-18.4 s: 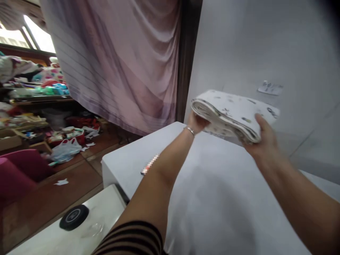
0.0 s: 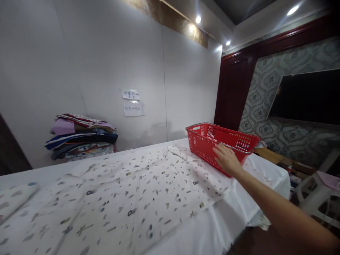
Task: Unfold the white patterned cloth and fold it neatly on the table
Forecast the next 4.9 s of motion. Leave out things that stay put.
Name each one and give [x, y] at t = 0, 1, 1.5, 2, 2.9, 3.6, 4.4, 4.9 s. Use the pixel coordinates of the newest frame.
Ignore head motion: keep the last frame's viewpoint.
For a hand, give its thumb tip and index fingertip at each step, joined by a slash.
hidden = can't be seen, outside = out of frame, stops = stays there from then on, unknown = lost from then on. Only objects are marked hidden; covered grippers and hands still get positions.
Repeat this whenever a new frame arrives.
white garment with small mixed prints: [133, 198] [131, 212] [131, 208] [136, 193] [133, 192] [119, 221] [117, 226] [117, 221]
right hand: [218, 159]/[213, 152] [205, 175]/[204, 169] [202, 167]/[204, 171] [182, 149]/[182, 149] [182, 148]/[183, 149] [154, 228]/[149, 229] [154, 241]/[147, 243] [160, 236]/[149, 231]

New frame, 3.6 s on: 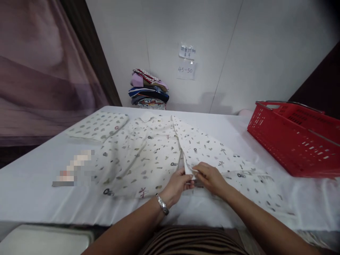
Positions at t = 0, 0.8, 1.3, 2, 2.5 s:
white garment with small mixed prints: [173, 156] [172, 158] [173, 155] [171, 158] [181, 154]
left hand: [195, 176]/[194, 172] [196, 178]/[197, 179] [199, 177]/[204, 177] [191, 146]/[194, 144] [185, 128]/[189, 121]
right hand: [197, 173]/[193, 172] [197, 181]/[192, 179] [203, 181]/[196, 173] [242, 138]/[239, 135] [266, 124]/[265, 122]

